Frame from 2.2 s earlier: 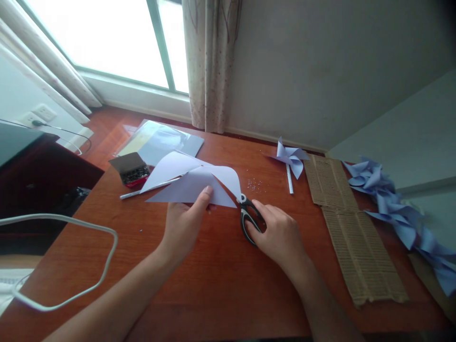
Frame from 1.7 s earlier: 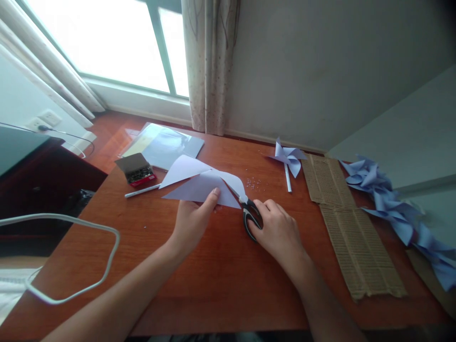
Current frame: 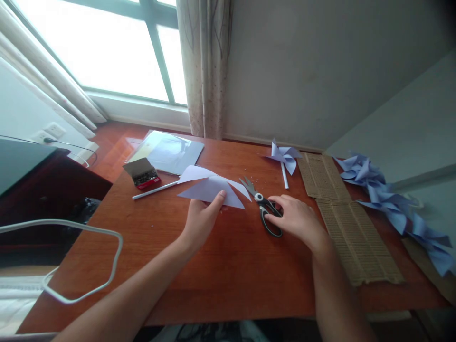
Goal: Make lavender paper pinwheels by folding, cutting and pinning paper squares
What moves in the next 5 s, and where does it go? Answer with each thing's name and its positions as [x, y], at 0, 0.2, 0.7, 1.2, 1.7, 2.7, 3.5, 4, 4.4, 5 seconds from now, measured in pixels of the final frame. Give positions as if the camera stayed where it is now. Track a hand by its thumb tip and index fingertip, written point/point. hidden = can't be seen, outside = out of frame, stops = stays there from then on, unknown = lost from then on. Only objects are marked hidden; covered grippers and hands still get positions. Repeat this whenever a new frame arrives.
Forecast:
lavender paper square with diagonal cuts: [212, 184] [215, 186] [243, 191] [250, 189] [242, 208] [235, 220] [232, 237] [231, 233] [233, 231] [234, 232]
black-handled scissors: [259, 199] [252, 186] stops
left hand: [226, 191]/[222, 203] [230, 194]/[226, 205] [248, 212]/[245, 207] [230, 192]/[231, 187] [229, 192]/[226, 196] [229, 199]/[232, 190] [240, 208]/[242, 209] [243, 205]/[243, 208] [245, 205]/[243, 208] [248, 208]/[243, 208]
right hand: [268, 213]/[267, 204] [268, 199]/[268, 198] [266, 183]/[257, 184] [264, 179]/[263, 176] [269, 180]/[255, 189] [247, 198]/[246, 197] [247, 203]/[244, 205] [248, 207]/[239, 207] stops

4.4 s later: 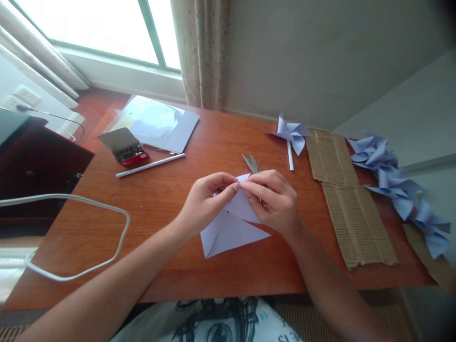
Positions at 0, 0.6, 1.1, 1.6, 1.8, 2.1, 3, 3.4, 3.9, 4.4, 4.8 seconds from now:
right hand: [248, 193]/[238, 188] [250, 191]/[239, 188] [252, 185]/[246, 183] [244, 189]/[244, 191] [245, 188]/[244, 190] stops

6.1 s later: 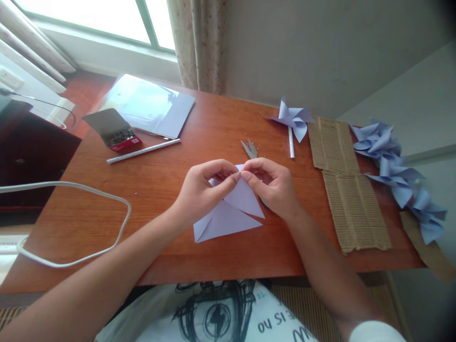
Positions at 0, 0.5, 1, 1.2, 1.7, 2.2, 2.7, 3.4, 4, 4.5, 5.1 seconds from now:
lavender paper square with diagonal cuts: [226, 202] [226, 203] [224, 203] [223, 203] [224, 204] [225, 210] [224, 212] [225, 212] [223, 211] [225, 204] [227, 203]
left hand: [243, 177]/[238, 181] [240, 177]/[238, 181] [245, 177]/[240, 182] [243, 177]/[240, 181] [241, 174]/[239, 179] [235, 177]/[238, 179] [234, 176]/[236, 179] [233, 178]/[235, 181] [232, 176]/[233, 181] [236, 174]/[236, 177] [241, 175]/[240, 174]

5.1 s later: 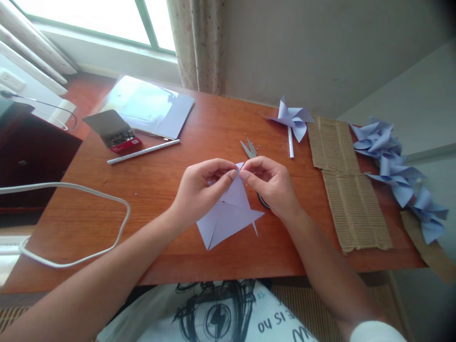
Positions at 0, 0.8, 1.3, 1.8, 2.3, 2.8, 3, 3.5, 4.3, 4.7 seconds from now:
black-handled scissors: [252, 153] [252, 153] [252, 153] [252, 153] [252, 153] [252, 153] [252, 153] [252, 153] [285, 159] [267, 188]
right hand: [237, 175]/[243, 173] [238, 175]/[244, 175] [239, 174]/[243, 174] [241, 173]/[241, 174] [241, 173]/[242, 174] [241, 174]/[241, 176] [240, 174]/[241, 177] [275, 170]/[273, 165] [286, 190]/[287, 166] [264, 208]/[268, 181]

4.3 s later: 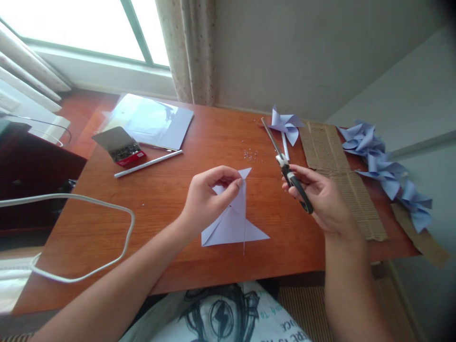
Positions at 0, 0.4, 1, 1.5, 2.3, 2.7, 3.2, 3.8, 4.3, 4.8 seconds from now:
lavender paper square with diagonal cuts: [232, 209] [234, 211] [239, 210] [241, 211] [238, 212] [234, 210] [233, 209] [228, 205] stops
black-handled scissors: [284, 163] [270, 190] [269, 193] [269, 194] [269, 190] [273, 168] [270, 161] [258, 153] [259, 156] [278, 169]
left hand: [242, 183]/[242, 184] [246, 186]/[248, 185] [246, 190]/[251, 193] [246, 189]/[249, 196] [246, 190]/[251, 192] [244, 185]/[244, 187] [243, 184]/[243, 186] [235, 176]/[235, 178] stops
right hand: [286, 190]/[285, 169] [268, 209]/[269, 183] [271, 209]/[272, 180] [272, 209]/[274, 180] [273, 205]/[273, 182] [288, 179]/[264, 186] [283, 170]/[264, 177] [245, 184]/[253, 163] [260, 177]/[264, 162] [282, 190]/[284, 181]

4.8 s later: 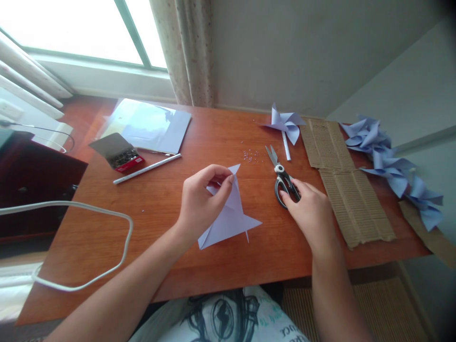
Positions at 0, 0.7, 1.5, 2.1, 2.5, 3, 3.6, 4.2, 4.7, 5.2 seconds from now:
lavender paper square with diagonal cuts: [227, 209] [223, 208] [227, 212] [226, 202] [233, 191] [232, 183] [234, 211] [232, 217] stops
left hand: [232, 179]/[233, 181] [232, 176]/[231, 175] [235, 184]/[236, 186] [224, 172]/[227, 170] [215, 160]/[209, 151] [220, 163]/[215, 163] [234, 183]/[234, 181] [232, 187]/[237, 174] [235, 186]/[240, 183] [241, 185]/[241, 185]
right hand: [284, 191]/[286, 182] [238, 182]/[231, 172] [240, 183]/[240, 184] [248, 177]/[247, 184] [261, 168]/[261, 177] [280, 159]/[278, 167] [265, 163]/[261, 169] [241, 182]/[242, 179] stops

